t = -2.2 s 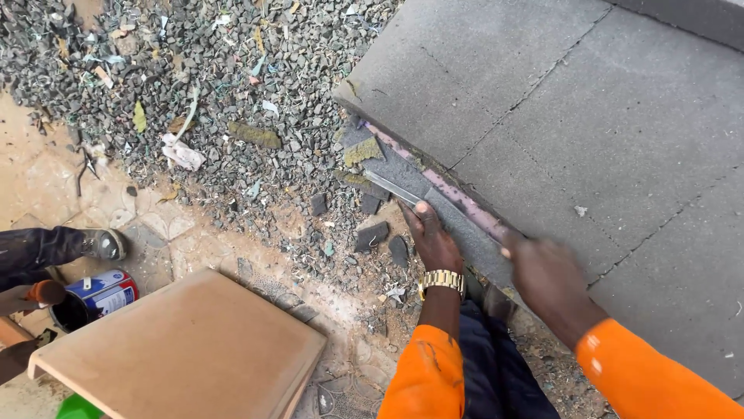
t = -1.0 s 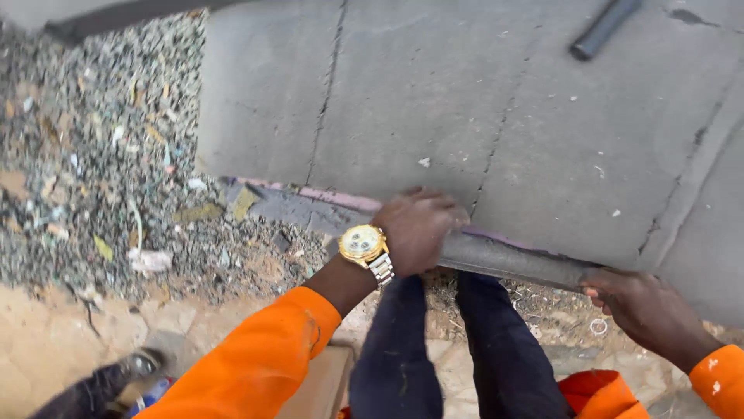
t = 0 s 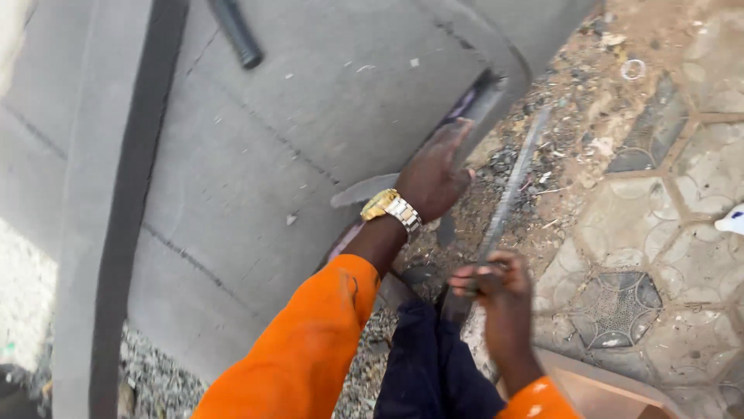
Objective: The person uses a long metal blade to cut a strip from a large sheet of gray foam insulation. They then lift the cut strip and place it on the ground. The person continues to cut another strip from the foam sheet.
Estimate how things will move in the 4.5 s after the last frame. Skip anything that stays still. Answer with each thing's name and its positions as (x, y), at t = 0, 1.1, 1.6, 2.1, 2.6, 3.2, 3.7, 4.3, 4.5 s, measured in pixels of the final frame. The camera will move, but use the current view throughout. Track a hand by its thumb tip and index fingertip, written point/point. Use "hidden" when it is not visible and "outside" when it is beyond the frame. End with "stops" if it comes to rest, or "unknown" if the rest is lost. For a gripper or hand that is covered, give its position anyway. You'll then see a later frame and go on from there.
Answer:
long metal blade: (511, 192) (499, 155) (496, 160) (491, 162) (477, 176) (472, 183) (449, 207) (395, 264) (396, 260)
long gray foam strip: (448, 192) (448, 192) (448, 192) (448, 192) (448, 192) (437, 192) (435, 195) (425, 204) (421, 203)
left hand: (468, 173)/(470, 122) (497, 130)/(508, 86) (499, 134)/(512, 89) (491, 130)/(508, 92) (507, 127)/(509, 93) (513, 99)/(503, 105) (514, 109)/(486, 116) (508, 140)/(483, 118) (499, 152)/(479, 128)
right hand: (478, 268)/(492, 259) (454, 201)/(479, 192) (452, 208)/(478, 191) (449, 210)/(475, 193) (450, 218)/(462, 200) (461, 211)/(470, 191) (440, 233)/(451, 208) (390, 282)/(406, 259) (395, 279)/(408, 253)

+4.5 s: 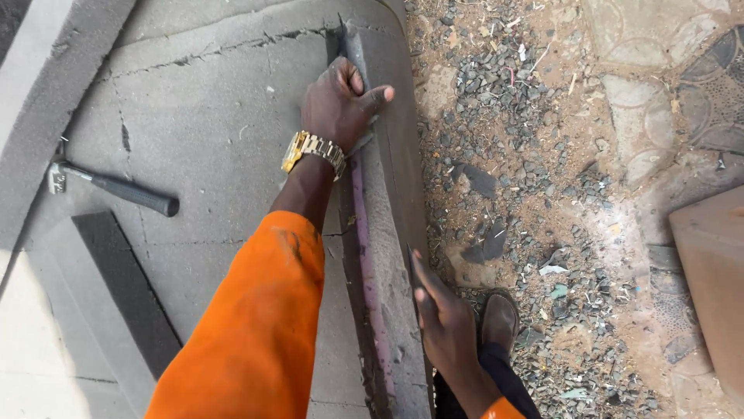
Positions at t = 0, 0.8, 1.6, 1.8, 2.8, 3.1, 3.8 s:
long metal blade: (413, 274) (430, 328) (429, 352) (429, 356) (422, 389) (419, 357) (443, 208)
long gray foam strip: (381, 204) (384, 181) (384, 181) (388, 179) (385, 183) (381, 186) (334, 191)
thin flat gray foam sliver: (307, 202) (351, 274) (365, 290) (372, 292) (347, 294) (340, 299) (252, 305)
left hand: (395, 91)/(355, 95) (413, 281)/(376, 237) (430, 312)/(380, 257) (433, 323)/(387, 302) (391, 318)/(379, 329) (383, 325)/(383, 325) (269, 355)/(255, 349)
right hand: (424, 295)/(421, 255) (427, 344)/(432, 357) (426, 371)/(429, 387) (426, 382)/(427, 393) outside (428, 411)/outside (440, 258)/(439, 259)

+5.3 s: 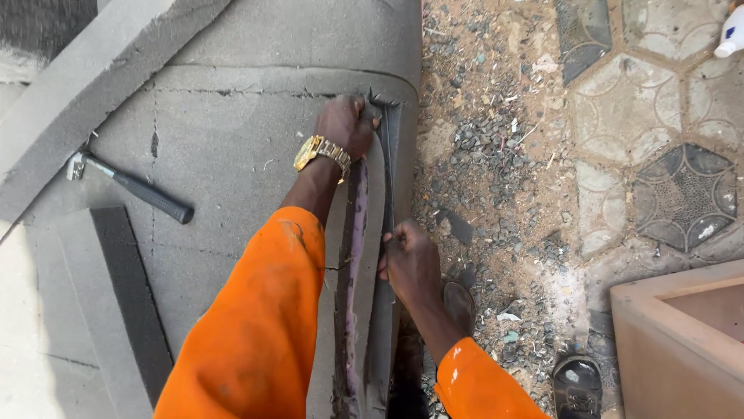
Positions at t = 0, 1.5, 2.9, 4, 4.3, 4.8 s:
long metal blade: (388, 192) (395, 203) (389, 240) (388, 253) (385, 243) (380, 252)
long gray foam strip: (370, 256) (201, 321) stops
left hand: (370, 124)/(361, 131) (378, 193)/(362, 190) (365, 191)/(371, 190) (380, 219)/(372, 221) (376, 224)/(372, 230) (370, 221)/(365, 243)
right hand: (392, 239)/(385, 250) (393, 246)/(387, 257) (382, 276)/(381, 295) (381, 302)/(377, 314) (382, 292)/(377, 305) (372, 299)/(371, 319)

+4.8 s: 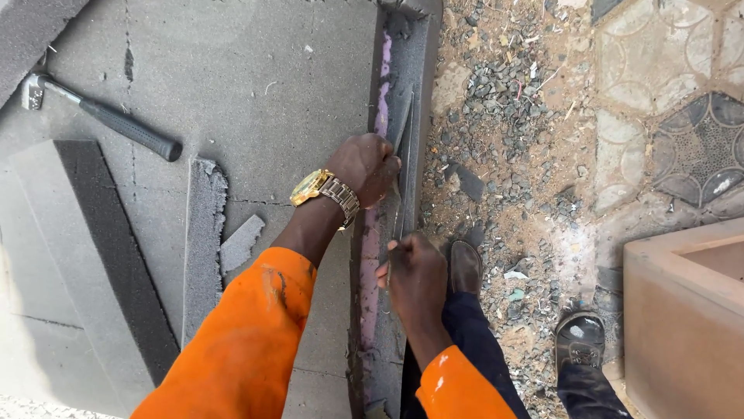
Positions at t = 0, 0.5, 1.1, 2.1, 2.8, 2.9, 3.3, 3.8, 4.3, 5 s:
long metal blade: (402, 192) (390, 224) (425, 162) (410, 187) (406, 146) (401, 166) (384, 203) (432, 117) (425, 117) (425, 119)
wide jagged gray foam offcut: (393, 186) (389, 194) (354, 133) (402, 151) (378, 68) (388, 64) (311, 17) (345, 10) (356, 10) (357, 4)
left hand: (390, 157)/(384, 182) (389, 160)/(372, 173) (342, 163)/(335, 118) (388, 92)/(382, 92) (366, 54)/(376, 47) (364, 49)/(375, 54) (353, 24)/(366, 29) (361, 29)/(372, 25) (361, 32)/(367, 32) (360, 27)/(364, 32)
right hand: (394, 243)/(391, 267) (384, 275)/(380, 295) (427, 217)/(417, 228) (413, 203)/(396, 225) (399, 190)/(392, 210) (397, 212)/(390, 233) (390, 253)/(378, 272) (424, 178)/(414, 188) stops

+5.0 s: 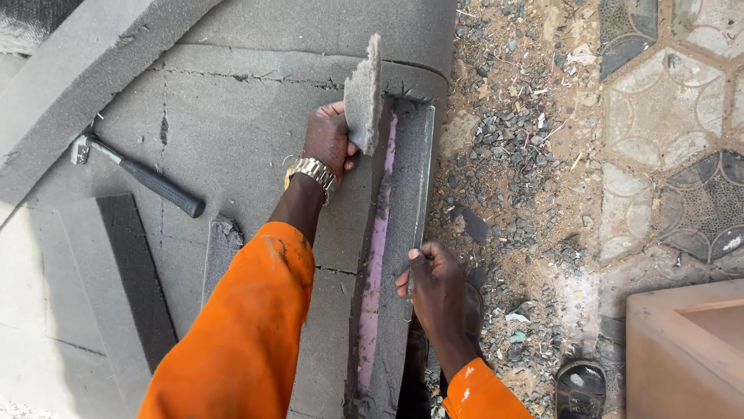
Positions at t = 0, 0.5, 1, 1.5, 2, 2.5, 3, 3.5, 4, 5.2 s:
long metal blade: (423, 198) (421, 191) (417, 202) (414, 203) (408, 213) (411, 188) (401, 217) (396, 213) (451, 292) (428, 304)
wide jagged gray foam offcut: (364, 98) (366, 96) (365, 94) (368, 90) (361, 89) (361, 87) (361, 85) (360, 87) (418, 178) (365, 311)
left hand: (366, 116)/(370, 120) (361, 116)/(374, 119) (359, 115)/(371, 122) (361, 112)/(372, 122) (357, 117)/(369, 123) (362, 113)/(366, 119) (359, 116)/(371, 125) (362, 114)/(379, 111) (377, 142)/(398, 121) outside
right hand: (418, 251)/(408, 261) (413, 240)/(406, 256) (410, 246)/(403, 262) (407, 248)/(400, 264) (396, 252)/(391, 272) (409, 234)/(397, 248) (396, 255)/(391, 270) (393, 251)/(389, 268) (442, 339)/(439, 353) (427, 353)/(433, 365)

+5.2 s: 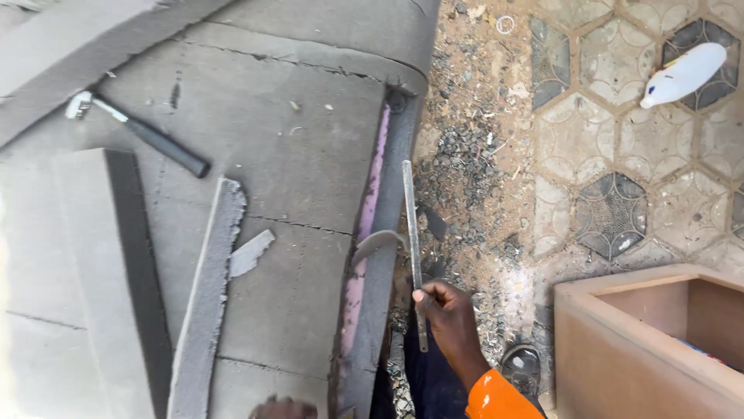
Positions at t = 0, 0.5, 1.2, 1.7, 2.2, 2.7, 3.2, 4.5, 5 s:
long metal blade: (414, 254) (362, 262) (391, 282) (396, 268) (396, 263) (383, 291) (376, 361) (366, 334) (377, 342)
wide jagged gray foam offcut: (378, 243) (378, 243) (378, 243) (378, 243) (378, 243) (378, 243) (371, 230) (280, 237) (280, 237)
small gray foam scrap: hidden (143, 303) (240, 372) (299, 384) (292, 356) hidden hidden (309, 368) (309, 368)
left hand: outside (138, 336)/(116, 286) (238, 374)/(240, 344) (293, 391)/(298, 368) (283, 359)/(278, 331) (359, 314)/(367, 290) (371, 283)/(371, 267) (319, 355)/(259, 289) (321, 355)/(261, 291)
right hand: (413, 294)/(417, 305) (363, 314)/(370, 305) (388, 318)/(387, 320) (395, 279)/(391, 291) (396, 275)/(393, 284) (383, 309)/(381, 320) (381, 339)/(377, 357) (364, 359)/(367, 378) (380, 346)/(379, 361)

